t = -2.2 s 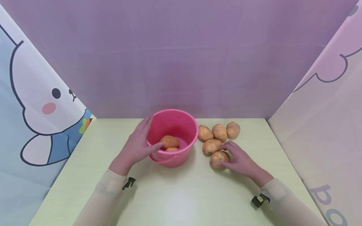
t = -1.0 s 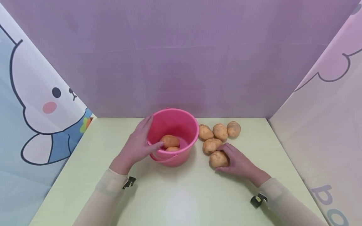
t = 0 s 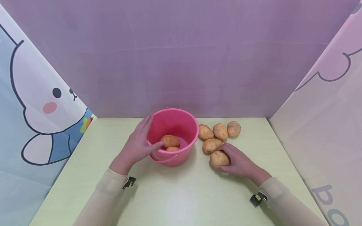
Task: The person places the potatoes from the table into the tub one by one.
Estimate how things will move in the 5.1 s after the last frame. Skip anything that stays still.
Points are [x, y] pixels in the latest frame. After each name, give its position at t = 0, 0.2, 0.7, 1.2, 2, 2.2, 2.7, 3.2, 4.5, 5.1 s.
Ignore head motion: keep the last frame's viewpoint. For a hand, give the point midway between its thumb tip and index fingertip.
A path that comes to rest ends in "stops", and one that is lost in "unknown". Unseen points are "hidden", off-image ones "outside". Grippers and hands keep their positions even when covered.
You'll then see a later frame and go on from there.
large tan potato: [220, 159] [220, 158] [220, 156] [220, 153] [220, 146] [219, 144] [217, 141] [215, 138] [210, 128] [201, 123]
right hand: [215, 160] [215, 159] [215, 156] [214, 154] [213, 147] [212, 144] [211, 142] [210, 140] [204, 130] [195, 125]

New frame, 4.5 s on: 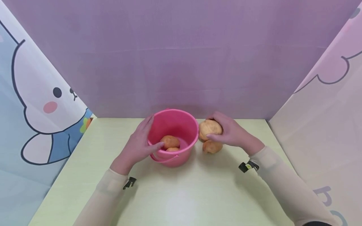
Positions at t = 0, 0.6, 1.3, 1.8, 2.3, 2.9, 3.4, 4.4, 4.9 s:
large tan potato: [210, 129] [202, 123] [191, 121] [186, 122] [183, 123] [182, 125] [182, 126] [184, 139] [184, 139]
right hand: [205, 130] [196, 126] [185, 122] [180, 124] [177, 125] [176, 127] [177, 127] [186, 124] [203, 127]

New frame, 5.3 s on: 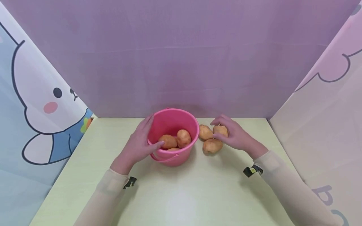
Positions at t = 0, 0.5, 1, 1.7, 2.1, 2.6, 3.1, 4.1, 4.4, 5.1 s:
right hand: [211, 132] [211, 138] [209, 144] [208, 147] stops

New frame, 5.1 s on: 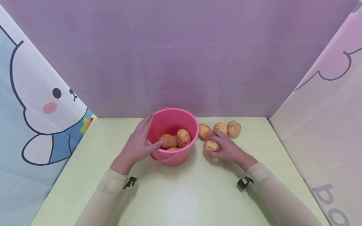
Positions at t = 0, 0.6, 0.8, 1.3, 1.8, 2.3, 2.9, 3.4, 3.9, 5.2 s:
oval tan potato: [212, 146] [213, 145] [213, 144] [213, 142] [214, 137] [215, 133] [216, 128] [215, 125] [213, 124] [202, 117]
right hand: [206, 148] [206, 147] [206, 146] [206, 145] [207, 140] [208, 135] [208, 131] [207, 127] [206, 126] [194, 119]

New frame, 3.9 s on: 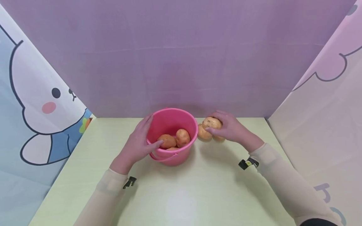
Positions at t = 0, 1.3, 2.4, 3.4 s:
oval tan potato: [212, 124] [201, 117] [185, 115] [173, 117]
right hand: [205, 126] [193, 119] [177, 119] [167, 120]

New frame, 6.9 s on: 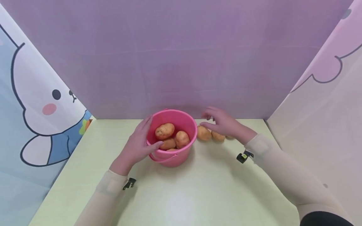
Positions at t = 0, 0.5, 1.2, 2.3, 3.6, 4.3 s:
right hand: [199, 123] [213, 125] [223, 128] [230, 126] [228, 127] [228, 128]

